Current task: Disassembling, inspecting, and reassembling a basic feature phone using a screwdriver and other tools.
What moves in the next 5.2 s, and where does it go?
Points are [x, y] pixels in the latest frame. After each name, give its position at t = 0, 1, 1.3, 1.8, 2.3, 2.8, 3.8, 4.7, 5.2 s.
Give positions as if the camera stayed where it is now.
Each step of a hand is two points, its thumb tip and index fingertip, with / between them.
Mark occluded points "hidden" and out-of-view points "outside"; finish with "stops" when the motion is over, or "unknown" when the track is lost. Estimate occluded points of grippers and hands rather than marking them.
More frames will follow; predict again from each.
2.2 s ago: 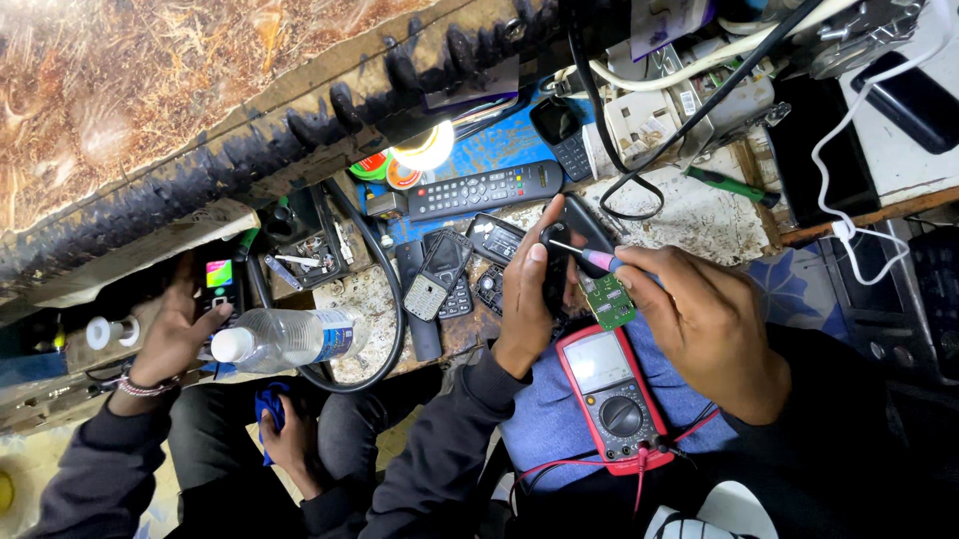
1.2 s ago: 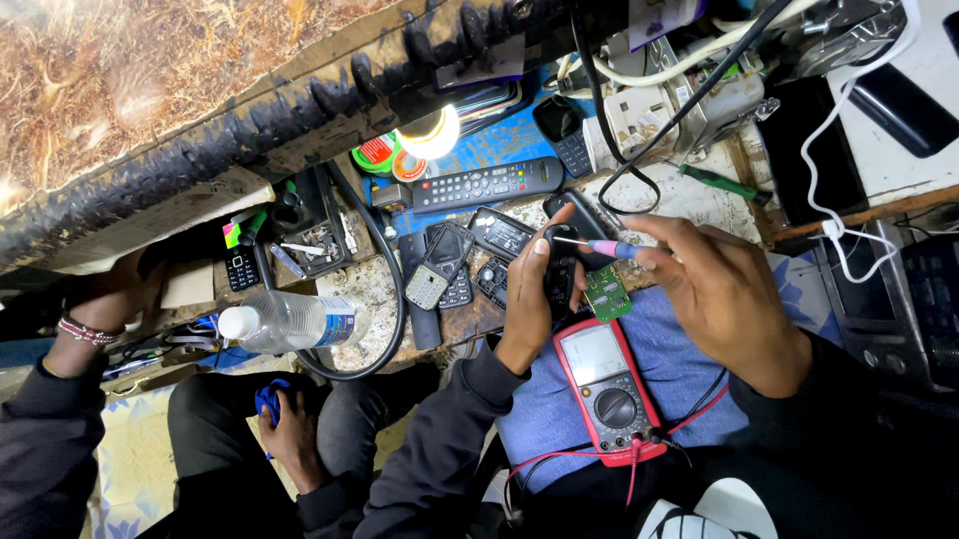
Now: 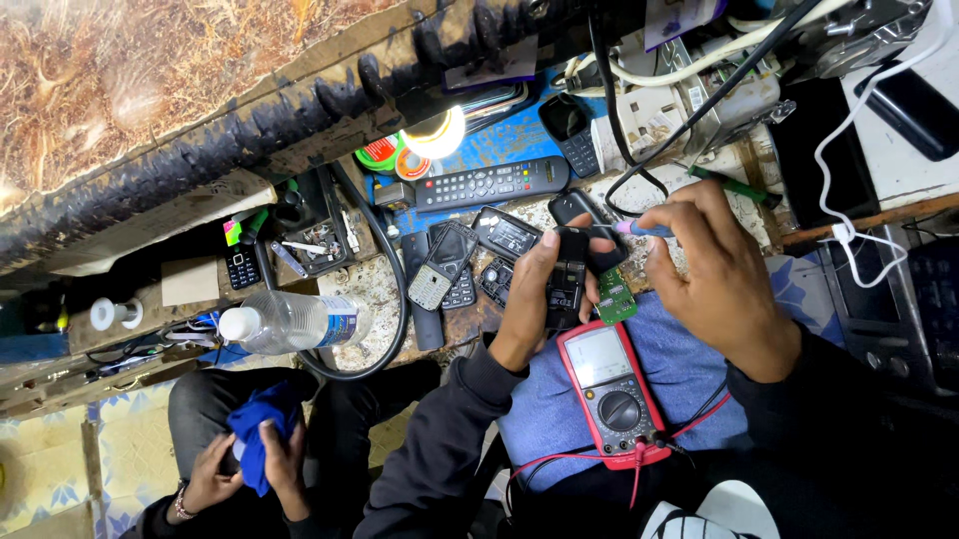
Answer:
pink and blue screwdriver: [637, 229] [663, 194] [641, 214] [648, 226] [651, 232] [672, 227] stops
feature phone body with circuit board and screen: [566, 275] [529, 238] [543, 225] [556, 226] [558, 228] [556, 229] [560, 238] stops
left hand: [552, 232]/[595, 219] [527, 208]/[528, 213] [539, 197]/[531, 192] [550, 194]/[542, 186] [554, 199]/[545, 192] [559, 206]/[550, 177] [550, 209]/[533, 207] [551, 212]/[533, 215] [562, 213]/[539, 215]
right hand: [662, 242]/[649, 222] [672, 229]/[655, 205] [639, 230]/[626, 227] [647, 273]/[642, 251] [661, 291]/[658, 291] [657, 272]/[661, 264] [616, 271]/[607, 265] [609, 253]/[601, 249] [612, 253]/[608, 246]

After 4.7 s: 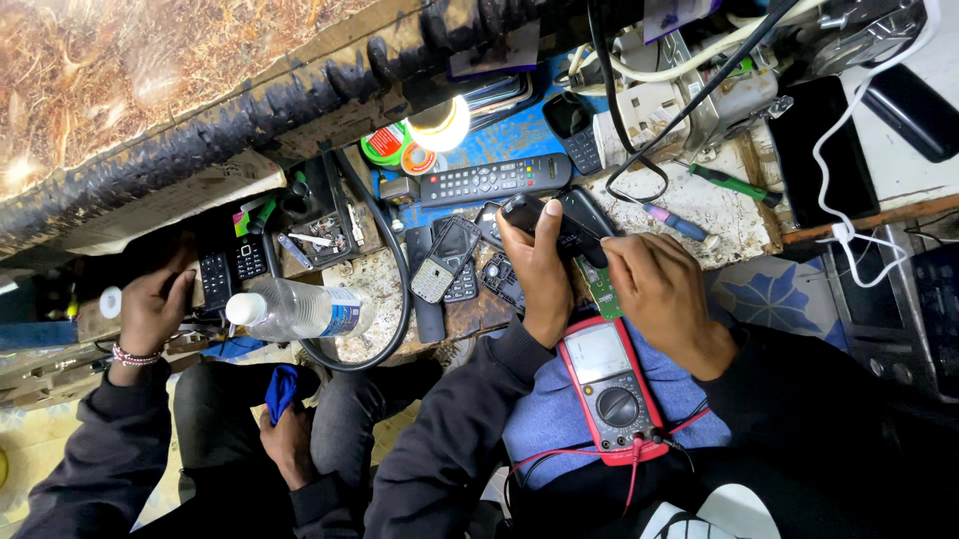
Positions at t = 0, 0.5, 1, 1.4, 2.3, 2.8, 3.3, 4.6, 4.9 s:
feature phone body with circuit board and screen: [563, 229] [566, 233] [567, 232] [560, 231] [580, 237] [579, 239] [572, 230] [527, 231] [531, 230]
phone front cover with keypad: hidden hidden hidden hidden hidden hidden hidden [534, 233] [561, 209]
left hand: [554, 205]/[537, 209] [565, 206]/[543, 208] [571, 214]/[553, 213] [568, 217]/[555, 217] [607, 226]/[577, 196] [609, 231]/[576, 199] [602, 229]/[569, 203] [519, 215]/[504, 179] [519, 219]/[506, 173]
right hand: [611, 247]/[603, 243] [614, 248]/[610, 241] [609, 240]/[604, 234] [602, 246]/[596, 238] [629, 226]/[625, 217] [605, 217]/[599, 213] [596, 211]/[589, 205] [557, 264]/[555, 241] [588, 227]/[588, 236]

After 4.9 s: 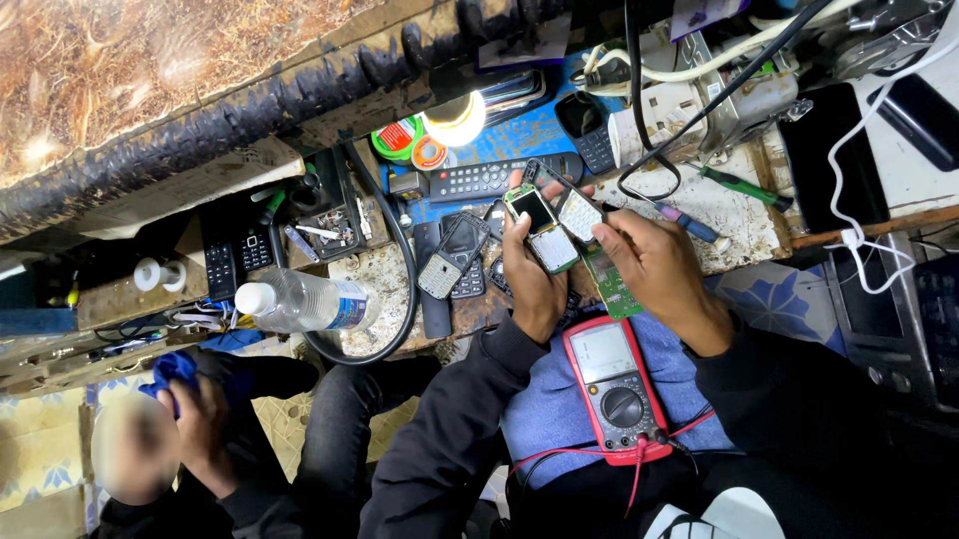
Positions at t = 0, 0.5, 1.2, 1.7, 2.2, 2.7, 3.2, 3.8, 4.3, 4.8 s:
feature phone body with circuit board and screen: [541, 229] [525, 231] [549, 231] [575, 234] [579, 238] [581, 239] [588, 238] [591, 239] [585, 237] [598, 243]
phone front cover with keypad: [574, 208] [605, 190] [602, 217] [613, 219] stops
left hand: [530, 217]/[517, 171] [509, 220]/[510, 181] [517, 207]/[563, 181] [549, 208]/[599, 222] [551, 204]/[604, 232] [552, 206]/[607, 238] [563, 205]/[609, 233] [574, 206]/[599, 229] [557, 206]/[602, 224] [581, 217]/[612, 212]
right hand: [600, 227]/[599, 236] [649, 199]/[651, 226] [636, 227]/[641, 228] [628, 208]/[611, 196] [623, 210]/[618, 204] [627, 212]/[618, 202] [627, 206]/[623, 194] [624, 207]/[618, 202] [638, 196]/[634, 192] [628, 196]/[619, 193]

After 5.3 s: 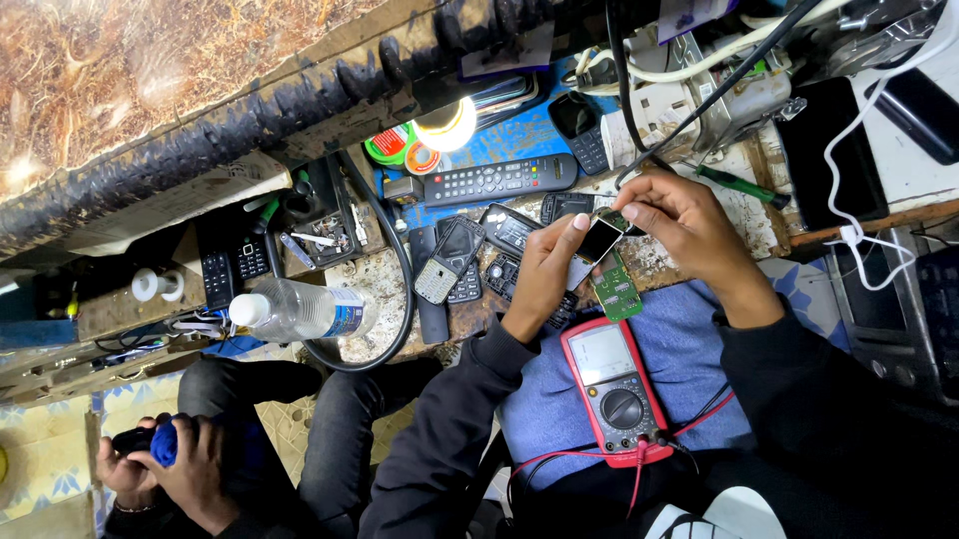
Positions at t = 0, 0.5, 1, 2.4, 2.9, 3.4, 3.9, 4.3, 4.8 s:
feature phone body with circuit board and screen: [592, 249] [589, 250] [577, 233] [578, 232] [578, 231] [574, 228] stops
left hand: [584, 222]/[608, 231] [583, 213]/[604, 240] [561, 206]/[591, 202] [569, 218]/[583, 190] [567, 217]/[577, 189] [561, 213]/[576, 186] [554, 211]/[573, 191] [555, 215]/[571, 192] [556, 207]/[568, 183]
right hand: [624, 203]/[613, 199] [619, 201]/[611, 191] [634, 200]/[626, 194] [634, 194]/[626, 189] [628, 198]/[618, 191] [618, 199]/[605, 196] [615, 209]/[604, 202] [609, 215]/[597, 208] [597, 219]/[586, 214]

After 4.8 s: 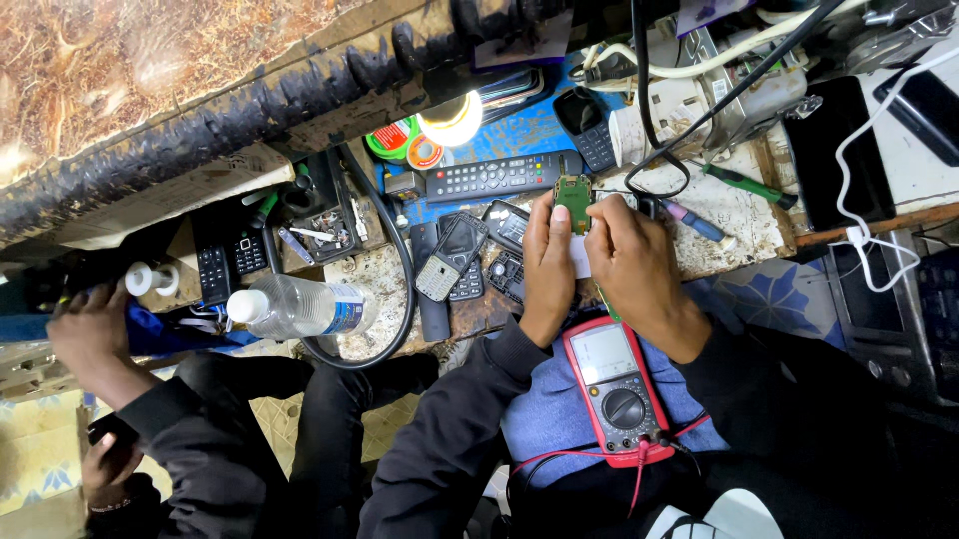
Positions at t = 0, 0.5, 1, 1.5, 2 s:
right hand: [600, 219]/[589, 213] [598, 216]/[588, 209] [600, 214]/[597, 206] [604, 206]/[597, 200] [611, 203]/[602, 196]

